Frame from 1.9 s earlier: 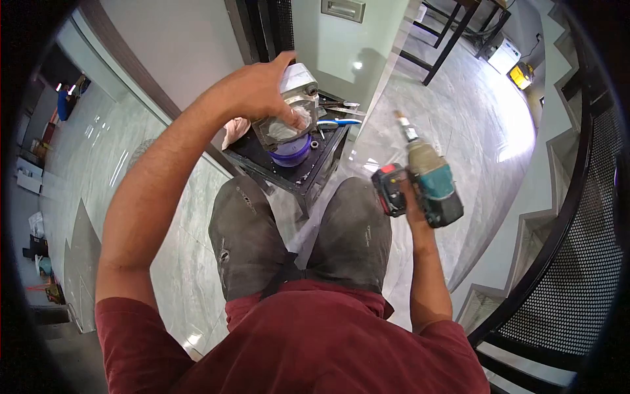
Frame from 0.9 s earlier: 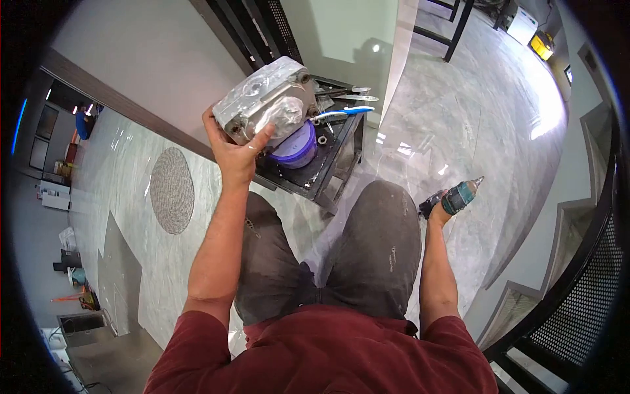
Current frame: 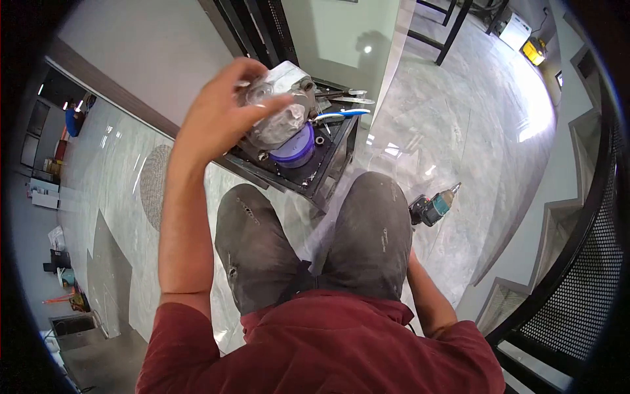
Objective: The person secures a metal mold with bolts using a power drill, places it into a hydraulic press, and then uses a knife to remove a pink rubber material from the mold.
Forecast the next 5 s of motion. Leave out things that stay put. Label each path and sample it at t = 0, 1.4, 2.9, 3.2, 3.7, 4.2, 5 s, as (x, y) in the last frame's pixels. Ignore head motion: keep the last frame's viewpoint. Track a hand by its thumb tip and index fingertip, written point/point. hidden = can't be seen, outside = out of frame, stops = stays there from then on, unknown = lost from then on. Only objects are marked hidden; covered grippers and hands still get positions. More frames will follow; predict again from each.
metal mold with white plaster center: (279, 106) (281, 100) (289, 99) stops
teal cordless drill: (435, 206) (435, 206) (435, 206) (434, 208) (446, 202) (382, 182) (340, 166)
left hand: (284, 92)/(253, 58) (296, 116)/(267, 59) (296, 116)/(280, 66) (295, 127)/(288, 65) (300, 127)/(288, 67) (295, 119)/(285, 66) (293, 120)/(283, 68)
right hand: (401, 232)/(401, 227) (284, 58)/(286, 61) (390, 172)/(390, 171) (423, 215)/(439, 218) (435, 194)/(433, 203) (373, 177)/(367, 153) (350, 164)/(340, 145)

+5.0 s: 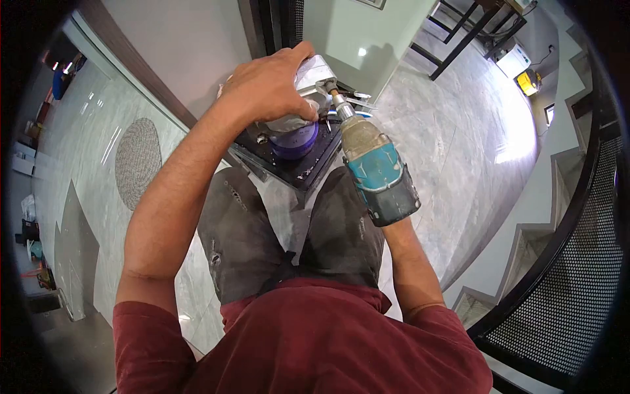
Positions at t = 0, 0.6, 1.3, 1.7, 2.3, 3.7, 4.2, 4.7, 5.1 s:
metal mold with white plaster center: (309, 89) (313, 84) (304, 91) (288, 79) (291, 86) (301, 93) stops
teal cordless drill: (376, 169) (377, 153) (472, 222) (435, 210) (426, 230) stops
left hand: (308, 113)/(306, 58) (307, 112)/(304, 59) (303, 119)/(293, 57) (303, 89)/(251, 56) (305, 119)/(256, 65) (309, 117)/(310, 52) (310, 115)/(298, 48) stops
right hand: (351, 164)/(346, 145) (351, 165)/(345, 141) (418, 193)/(425, 187) (410, 198)/(414, 199) (388, 217)/(396, 214) (333, 113)/(336, 99) (321, 38)/(325, 45) (315, 47)/(318, 55) (316, 49)/(322, 60)

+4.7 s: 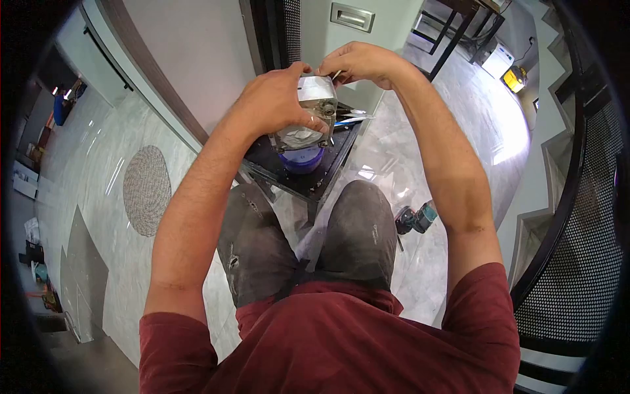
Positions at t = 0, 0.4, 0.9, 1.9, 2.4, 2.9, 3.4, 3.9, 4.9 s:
teal cordless drill: (418, 218) (418, 218) (418, 218) (418, 218) (437, 192) (421, 197) (377, 184) (366, 182) (372, 173)
right hand: (318, 73)/(321, 79) (319, 74)/(324, 84) (319, 72)/(318, 80) (402, 234)/(405, 237) (418, 204)/(423, 205) (401, 188)/(396, 172) (353, 183)/(356, 165) (341, 190)/(346, 167) (348, 174)/(351, 150)

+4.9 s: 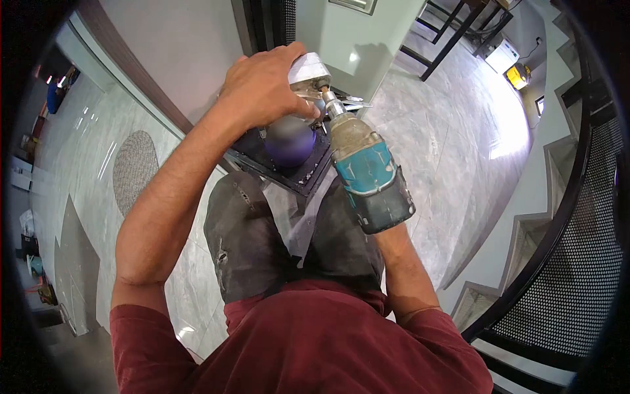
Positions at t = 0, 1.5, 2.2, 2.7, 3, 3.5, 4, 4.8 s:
metal mold with white plaster center: (306, 89) (241, 110) (219, 105) (208, 101) (198, 90) (176, 59) (175, 31) (241, 15)
teal cordless drill: (367, 170) (385, 184) (378, 173) (397, 191) (429, 205) (384, 179) (368, 169) (358, 185)
left hand: (307, 113)/(303, 61) (222, 126)/(205, 99) (221, 143)/(183, 98) (206, 153)/(166, 95) (170, 121)/(160, 90) (133, 106)/(134, 72) (150, 75)/(135, 36) (218, 7)/(197, 0)
right hand: (340, 168)/(344, 142) (338, 188)/(341, 171) (337, 182)/(325, 163) (358, 203)/(365, 171) (365, 202)/(374, 173) (328, 184)/(329, 162) (350, 164)/(363, 113) (315, 206)/(310, 175)

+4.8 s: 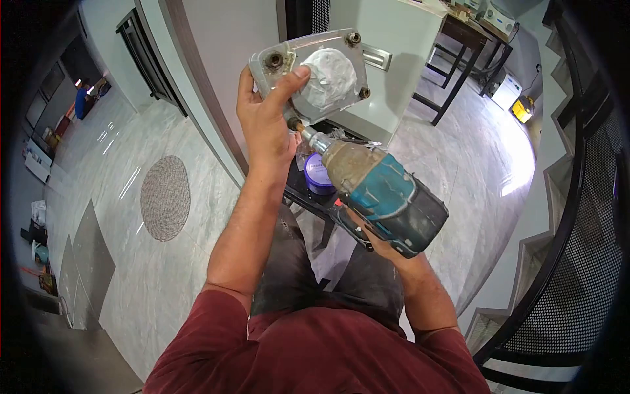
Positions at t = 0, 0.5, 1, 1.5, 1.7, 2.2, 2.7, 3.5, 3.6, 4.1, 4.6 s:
metal mold with white plaster center: (313, 79) (321, 86) (312, 107) (328, 103) (327, 108) (322, 113) (330, 120) (261, 151) (263, 151) (273, 129) outside
teal cordless drill: (382, 194) (373, 207) (420, 203) (401, 173) (403, 176) (417, 173) (413, 182) (388, 213) (382, 211) stops
left hand: (303, 72)/(281, 59) (322, 86)/(293, 60) (312, 103)/(285, 78) (322, 109)/(303, 81) (323, 112)/(303, 83) (332, 119)/(310, 89) (348, 130)/(325, 94) (233, 147)/(250, 131) (237, 148)/(254, 132) (247, 122)/(271, 112) outside
right hand: (350, 216)/(348, 192) (368, 221)/(369, 181) (388, 215)/(385, 189) (373, 190)/(366, 166) (372, 196)/(370, 168) (384, 199)/(384, 176) (394, 204)/(402, 178) (380, 224)/(395, 212) (372, 222)/(388, 209) (371, 226)/(385, 211) (435, 266)/(436, 263)

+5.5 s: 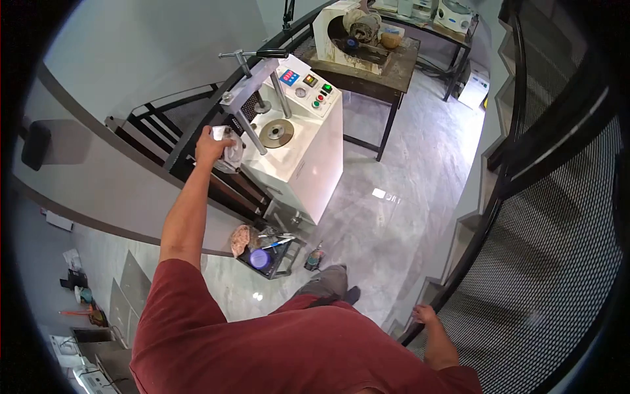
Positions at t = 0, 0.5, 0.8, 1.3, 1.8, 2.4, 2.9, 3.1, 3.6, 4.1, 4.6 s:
metal mold with white plaster center: (227, 150) (237, 149) (243, 154) (236, 135) (235, 138) stops
pink cloth rag: (240, 239) (240, 239) (240, 239) (240, 239) (240, 239) (240, 239) (240, 239) (239, 237) (209, 239) (290, 298) (295, 287)
long metal tweezers: (272, 236) (272, 236) (272, 236) (272, 236) (272, 236) (272, 236) (266, 237) (268, 235) (245, 215) (293, 135) (280, 118)
left hand: (232, 144)/(212, 130) (241, 138)/(226, 121) (241, 138)/(232, 125) (239, 128)/(231, 121) (236, 123)/(219, 120) (280, 279)/(281, 287) (236, 251)/(227, 255) (239, 244)/(228, 245) (203, 255)/(207, 253) (270, 305)/(277, 304) (276, 297)/(284, 298)
right hand: (412, 308)/(412, 309) (410, 240)/(410, 243) (371, 181)/(371, 182) (365, 164)/(368, 166) (357, 164)/(359, 167) (334, 213)/(340, 213) (273, 238)/(272, 232) (272, 237)/(273, 232) (243, 209)/(238, 212) (295, 137)/(290, 133) (283, 119)/(279, 116)

